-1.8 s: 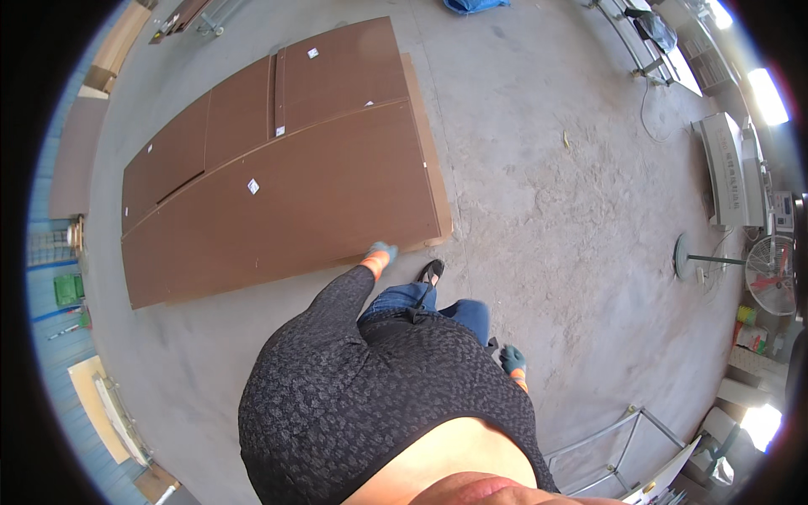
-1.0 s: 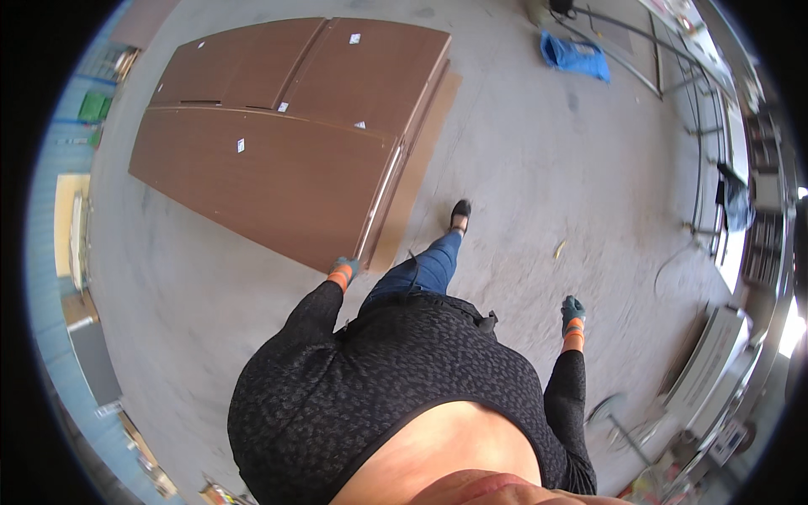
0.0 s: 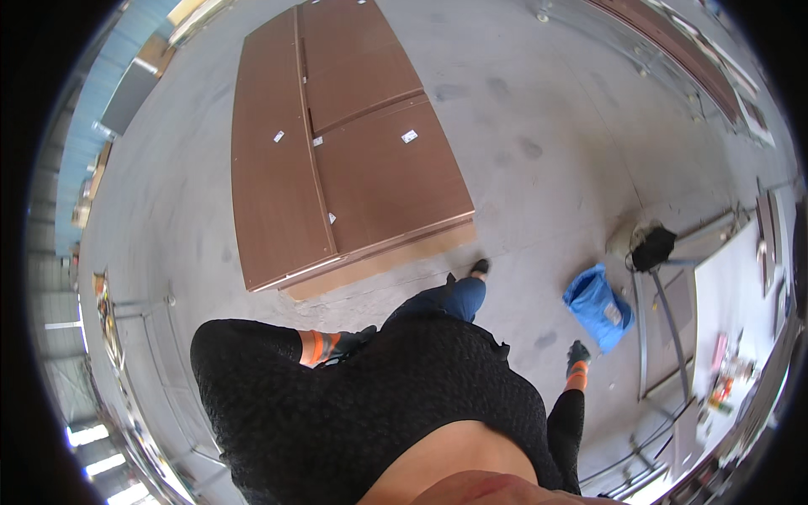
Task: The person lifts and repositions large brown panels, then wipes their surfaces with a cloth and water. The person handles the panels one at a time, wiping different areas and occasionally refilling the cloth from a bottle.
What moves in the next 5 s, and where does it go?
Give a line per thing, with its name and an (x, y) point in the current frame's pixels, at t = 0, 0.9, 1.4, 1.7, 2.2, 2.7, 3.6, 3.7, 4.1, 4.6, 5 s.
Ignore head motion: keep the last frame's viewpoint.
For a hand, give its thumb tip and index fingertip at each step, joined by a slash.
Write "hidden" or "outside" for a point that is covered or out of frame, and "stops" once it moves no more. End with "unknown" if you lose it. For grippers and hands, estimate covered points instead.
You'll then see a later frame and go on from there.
left hand: (366, 339)/(356, 341) (519, 235)/(501, 250) (598, 189)/(587, 209) (582, 100)/(569, 105) (592, 61)/(589, 65) (581, 50)/(581, 55) (572, 11)/(568, 15) outside/(552, 2) outside outside outside
right hand: (577, 339)/(570, 344) (625, 249)/(625, 253) (629, 136)/(626, 140) (642, 140)/(639, 145) (656, 128)/(655, 133) (642, 62)/(641, 69) (630, 38)/(632, 43) (618, 24)/(619, 29) (614, 19)/(614, 21) (600, 3)/(601, 8) outside

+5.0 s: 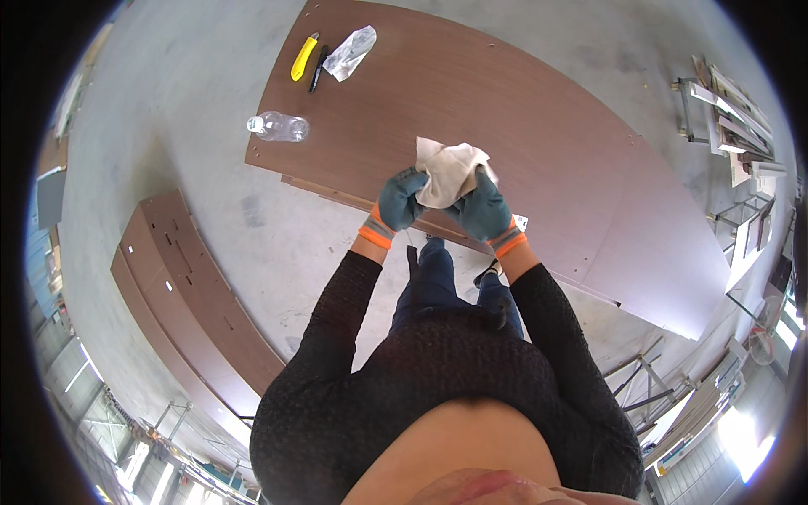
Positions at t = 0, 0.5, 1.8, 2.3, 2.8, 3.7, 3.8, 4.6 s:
beige wiping cloth: (448, 170) (445, 171) (480, 207) (568, 241) (653, 292) (681, 329) (683, 329) (686, 319)
clear plastic bottle with white cap: (279, 126) (279, 126) (263, 125) (493, 193) (625, 312) (661, 342) (665, 342) (645, 302)
left hand: (422, 170)/(433, 165) (401, 190)/(408, 181) (272, 112)/(251, 120) (480, 186)/(461, 156) (609, 298)/(608, 277) (647, 331)/(644, 318) (649, 332)/(647, 319) (618, 293)/(621, 272)
right hand: (476, 169)/(451, 166) (468, 162)/(467, 160) (481, 232)/(485, 208) (548, 250)/(552, 233) (635, 280)/(623, 267) (667, 316)/(654, 301) (668, 317)/(655, 303) (677, 308)/(678, 306)

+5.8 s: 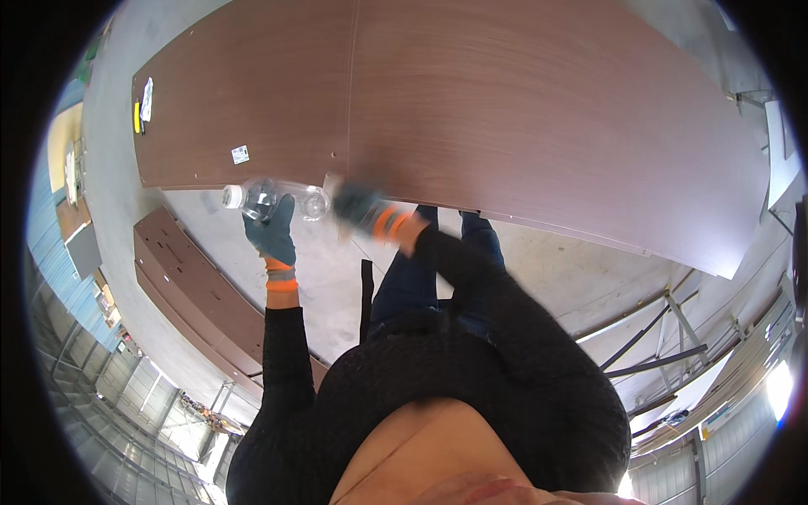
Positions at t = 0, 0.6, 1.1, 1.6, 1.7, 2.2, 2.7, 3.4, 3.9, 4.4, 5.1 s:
beige wiping cloth: (338, 202) (353, 173) (390, 19) (663, 38) (715, 131) (422, 235) (501, 125) (728, 276) (668, 120) (748, 228) (765, 197)
clear plastic bottle with white cap: (276, 201) (256, 220) (275, 192) (305, 143) (311, 145) (355, 143) (396, 148) (612, 145) (706, 150) (709, 146) (721, 149)
left hand: (283, 197)/(262, 181) (260, 219)/(238, 211) (280, 189)/(255, 186) (309, 142)/(280, 131) (313, 143)/(288, 132) (359, 145)/(329, 132) (392, 146)/(381, 133) (618, 146)/(604, 125) (709, 156)/(704, 125) (711, 151)/(706, 123) (725, 154)/(719, 129)
right hand: (362, 210)/(355, 201) (363, 163)/(349, 162) (417, 22)/(400, 14) (639, 47)/(641, 36) (683, 81)/(690, 77) (435, 233)/(434, 232) (505, 161)/(490, 139) (736, 263)/(737, 259) (671, 134)/(669, 115) (743, 227)/(749, 226) (760, 193)/(766, 193)

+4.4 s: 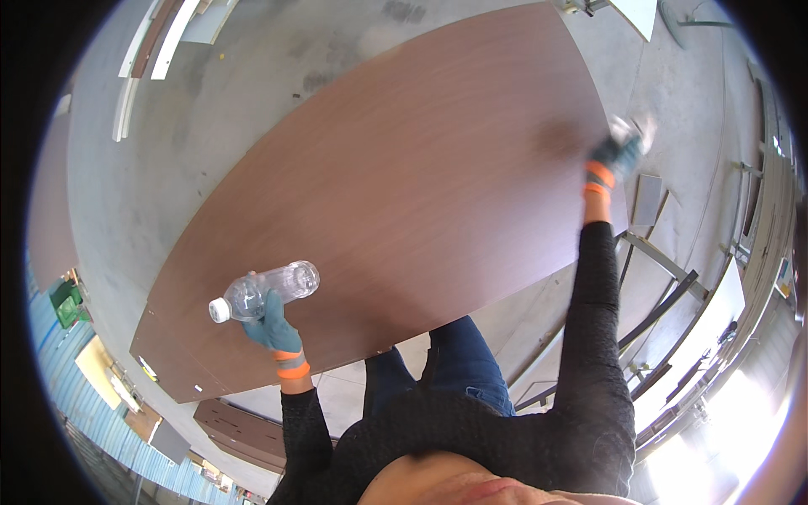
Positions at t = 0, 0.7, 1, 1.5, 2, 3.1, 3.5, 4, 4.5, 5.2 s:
beige wiping cloth: (634, 134) (618, 59) (508, 44) (401, 133) (666, 212) (612, 212) (594, 230) (303, 399) (319, 406) (275, 428)
clear plastic bottle with white cap: (265, 292) (280, 268) (289, 256) (310, 248) (317, 281) (298, 337) (333, 353) (323, 452) (293, 491) (289, 471)
left hand: (273, 290)/(251, 272) (282, 273)/(263, 251) (297, 264)/(266, 236) (320, 256)/(284, 230) (323, 287)/(297, 259) (309, 340)/(284, 318) (344, 360)/(319, 333) (319, 455)/(325, 438) (290, 500)/(274, 473) (286, 476)/(273, 462)
right hand: (622, 142)/(633, 130) (605, 63)/(614, 49) (532, 73)/(527, 48) (424, 143)/(414, 128) (667, 204)/(666, 201) (603, 233)/(604, 213) (612, 247)/(606, 226) (319, 405)/(302, 389) (316, 404)/(316, 397) (268, 431)/(269, 420)

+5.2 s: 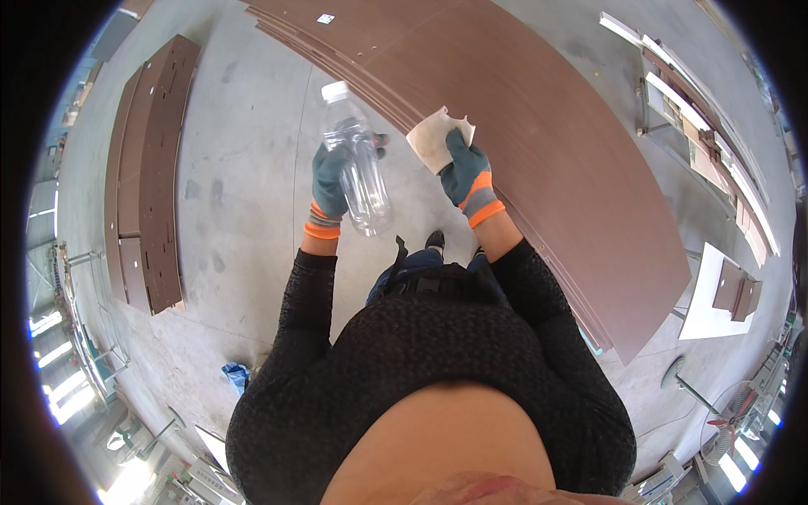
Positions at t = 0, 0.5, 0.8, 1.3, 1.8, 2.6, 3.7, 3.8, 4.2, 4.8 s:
beige wiping cloth: (437, 138) (456, 131) (462, 132) (476, 131) (456, 96) (395, 72) (481, 2) (468, 6) (367, 85) (357, 94)
clear plastic bottle with white cap: (356, 159) (393, 190) (418, 200) (438, 188) (411, 135) (351, 25) (347, 39) stops
left hand: (346, 152)/(365, 125) (394, 169)/(413, 163) (432, 181)/(442, 185) (456, 173)/(460, 180) (429, 127)/(437, 130) (362, 27)/(342, 20) (366, 42)/(358, 42) stops
right hand: (449, 129)/(441, 128) (470, 125)/(460, 127) (487, 127)/(468, 123) (502, 121)/(474, 117) (484, 89)/(458, 90) (405, 79)/(398, 74) (476, 9)/(482, 0) (459, 18)/(464, 8) (378, 100)/(367, 91) (364, 106)/(357, 98)

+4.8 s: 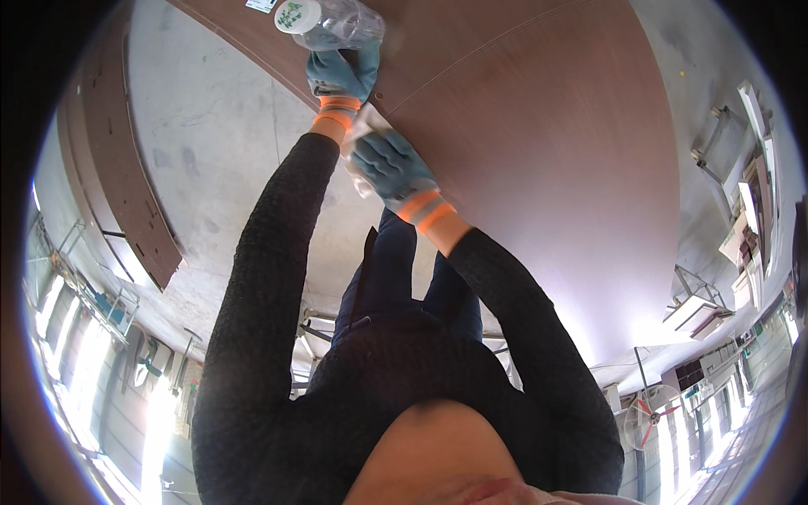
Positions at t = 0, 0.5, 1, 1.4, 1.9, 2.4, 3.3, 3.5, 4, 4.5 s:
beige wiping cloth: (365, 145) (660, 48) outside (680, 251) (620, 34) (657, 265) (623, 295) (597, 120) (611, 285) (401, 94)
clear plastic bottle with white cap: (332, 23) (335, 18) (302, 35) (304, 27) (281, 20) (255, 22) (269, 14) (280, 9) outside outside
left hand: (374, 43)/(346, 31) (379, 35)/(361, 32) (368, 37)/(350, 37) (347, 34)/(325, 31) (333, 23)/(306, 19) (319, 20)/(286, 21) (329, 19)/(294, 18) (343, 17)/(308, 19) (344, 13)/(306, 8) (364, 16)/(332, 4)
right hand: (379, 176)/(366, 159) (627, 44)/(631, 34) (567, 22)/(582, 1) (677, 221)/(680, 218) (605, 61)/(631, 44) (656, 252)/(657, 250) (631, 280)/(628, 278) (576, 153)/(583, 151) (607, 278)/(612, 275) (393, 132)/(409, 103)

